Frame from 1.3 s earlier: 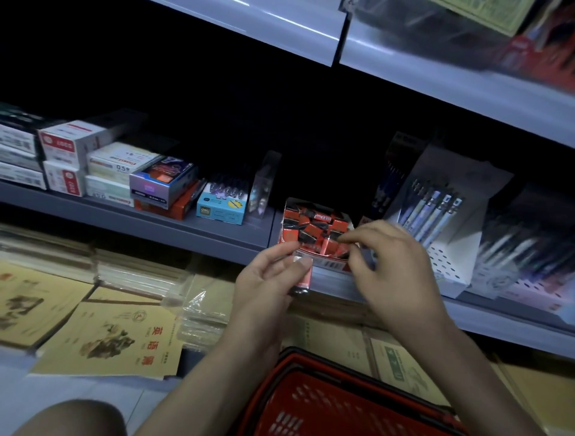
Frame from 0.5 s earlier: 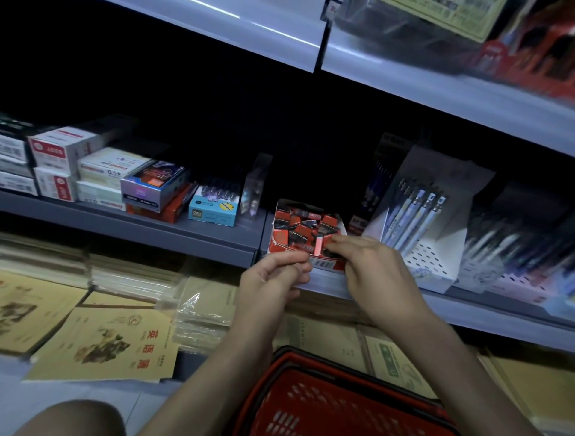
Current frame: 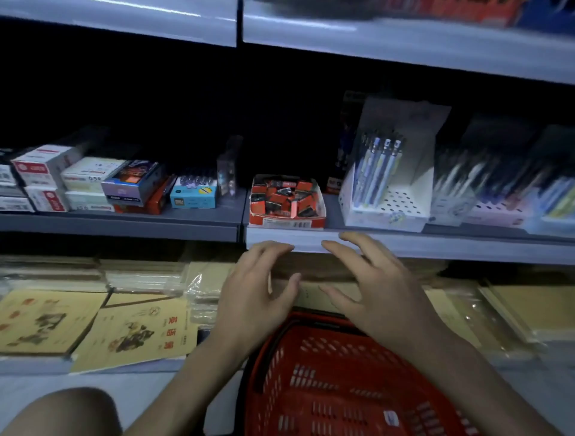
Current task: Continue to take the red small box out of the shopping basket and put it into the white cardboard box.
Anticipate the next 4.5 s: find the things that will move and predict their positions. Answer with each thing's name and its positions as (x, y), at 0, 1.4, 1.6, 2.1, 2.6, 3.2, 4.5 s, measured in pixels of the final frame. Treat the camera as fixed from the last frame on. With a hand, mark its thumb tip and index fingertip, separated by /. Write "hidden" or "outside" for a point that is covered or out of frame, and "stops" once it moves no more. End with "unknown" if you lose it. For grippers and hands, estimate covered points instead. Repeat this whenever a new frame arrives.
red plastic shopping basket: (346, 385) outside outside outside outside outside (303, 327)
handful of small red boxes: hidden outside outside outside outside outside (317, 332)
left hand: (298, 273)/(292, 246) (305, 386)/(283, 365) (302, 386)/(279, 368) (299, 383)/(274, 373) (298, 373)/(275, 357) (298, 353)/(279, 333) (299, 297)/(334, 303)
right hand: (326, 288)/(328, 247) outside outside outside outside outside (304, 336)/(298, 320)

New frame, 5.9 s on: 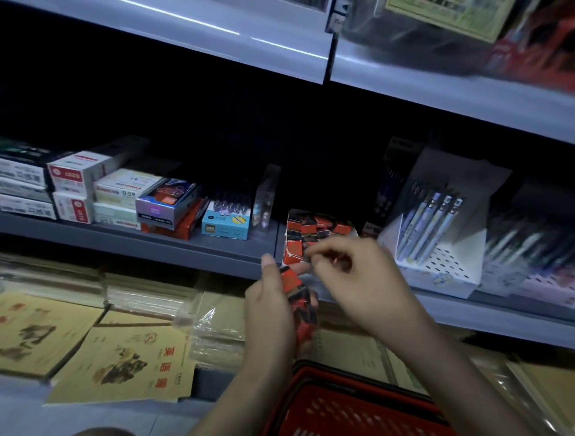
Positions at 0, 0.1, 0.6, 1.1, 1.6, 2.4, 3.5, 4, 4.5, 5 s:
handful of small red boxes: (299, 306) (309, 308) (320, 315) (294, 305) (305, 307) (284, 296) (315, 289) (287, 292) (308, 271) (309, 231)
left hand: (266, 252)/(315, 274) (275, 252)/(327, 288) (288, 253)/(335, 278) (282, 282)/(295, 283) (301, 263)/(311, 250) (281, 274)/(290, 281) (315, 277)/(309, 257) (283, 275)/(287, 256) (307, 264)/(304, 234) (261, 264)/(269, 251)
right hand: (316, 254)/(301, 254) (313, 276)/(295, 270) (323, 294)/(335, 278) (351, 247)/(327, 235) (326, 271)/(328, 263) (274, 327)/(279, 299) (323, 264)/(324, 259) (346, 213)/(343, 203) (319, 255)/(322, 252) (313, 237)/(313, 229)

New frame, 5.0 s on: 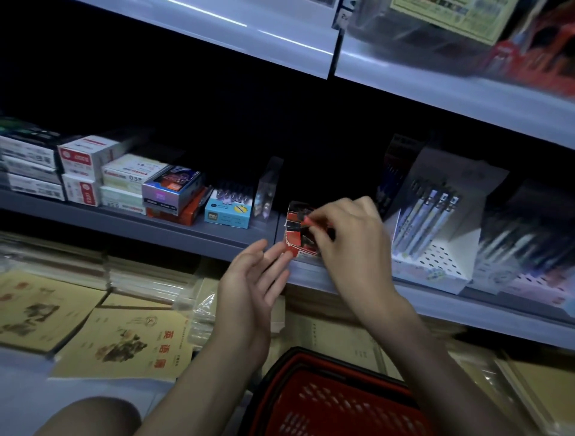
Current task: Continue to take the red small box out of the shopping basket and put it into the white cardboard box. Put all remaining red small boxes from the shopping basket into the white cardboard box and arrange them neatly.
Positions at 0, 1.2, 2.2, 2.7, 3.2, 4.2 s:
red plastic shopping basket: (337, 403) (337, 403) outside outside outside outside
left hand: (260, 252)/(269, 240) (347, 408)/(343, 346) outside/(297, 435) outside (324, 431)/(309, 401) outside
right hand: (312, 228)/(312, 221) outside/(399, 372) outside unknown

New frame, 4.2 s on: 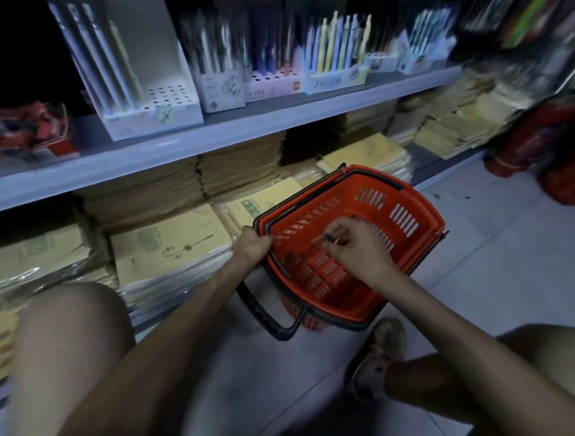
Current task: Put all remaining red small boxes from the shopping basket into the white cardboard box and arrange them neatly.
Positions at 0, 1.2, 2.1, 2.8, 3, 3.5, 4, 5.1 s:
red plastic shopping basket: (346, 247) (172, 161) (172, 161) (172, 161) (172, 161) (172, 161) hidden hidden
white and red cardboard display box: (34, 135) (34, 135) (34, 135) (16, 140) (32, 144) (17, 143) (11, 152) outside
small red box: (331, 239) outside hidden hidden hidden hidden hidden hidden
left hand: (277, 238)/(266, 242) outside outside outside outside outside outside outside
right hand: (323, 244)/(327, 240) outside (13, 127)/outside outside (35, 121)/(24, 102) (34, 126)/(23, 105) (27, 143)/(14, 123) outside

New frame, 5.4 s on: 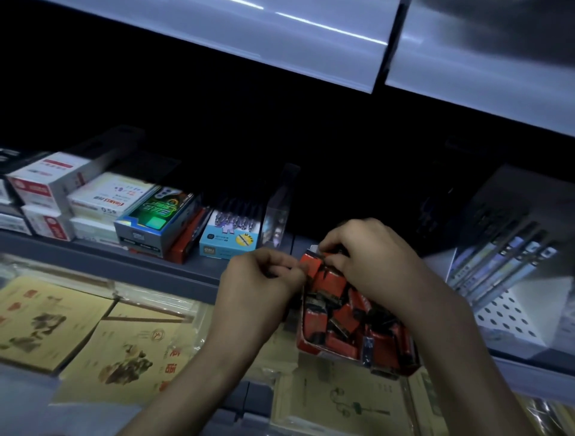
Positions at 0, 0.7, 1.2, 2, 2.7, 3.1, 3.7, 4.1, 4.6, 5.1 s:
small red box: (329, 257) (335, 239) (328, 264) (318, 266) (316, 266) (316, 264) (317, 265) (317, 270) (335, 253) (319, 265)
left hand: (296, 269)/(298, 269) (319, 297)/(314, 300) (337, 309)/(326, 313) (334, 317)/(327, 319) (332, 312)/(325, 315) (331, 311)/(324, 317) (332, 315)/(326, 320) (331, 316)/(326, 323) (313, 293)/(314, 305) (298, 290)/(305, 299)
right hand: (326, 253)/(320, 248) (334, 230)/(328, 218) (346, 253)/(328, 254) (324, 257)/(334, 265) (311, 250)/(351, 263) (316, 260)/(331, 271) (315, 268)/(321, 263) (313, 264)/(312, 266) (344, 247)/(337, 238) (321, 263)/(322, 254)

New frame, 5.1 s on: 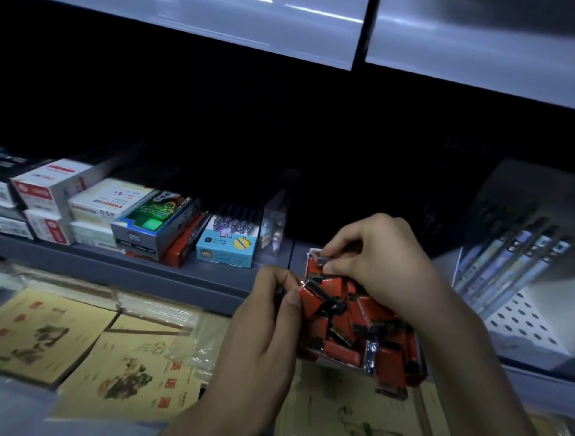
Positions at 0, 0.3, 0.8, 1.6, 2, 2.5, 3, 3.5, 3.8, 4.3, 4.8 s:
small red box: hidden hidden (360, 260) (339, 262) (336, 270) (339, 270) (339, 270) (339, 270) (339, 270) hidden hidden
small red box: hidden hidden hidden hidden hidden (361, 276) (353, 280) (360, 257) (349, 251) (340, 264) (337, 263)
left hand: (292, 288)/(301, 299) (291, 280)/(298, 295) (305, 273)/(310, 288) (305, 280)/(309, 289) (302, 281)/(307, 294) stops
right hand: (320, 265)/(321, 255) (345, 256)/(319, 260) (357, 257)/(360, 239) (344, 261)/(347, 254) (335, 267)/(335, 266) (381, 257)/(354, 258) (340, 284)/(342, 275) (372, 257)/(368, 244) (362, 255)/(360, 245) (369, 256)/(348, 258) (368, 258)/(352, 271)

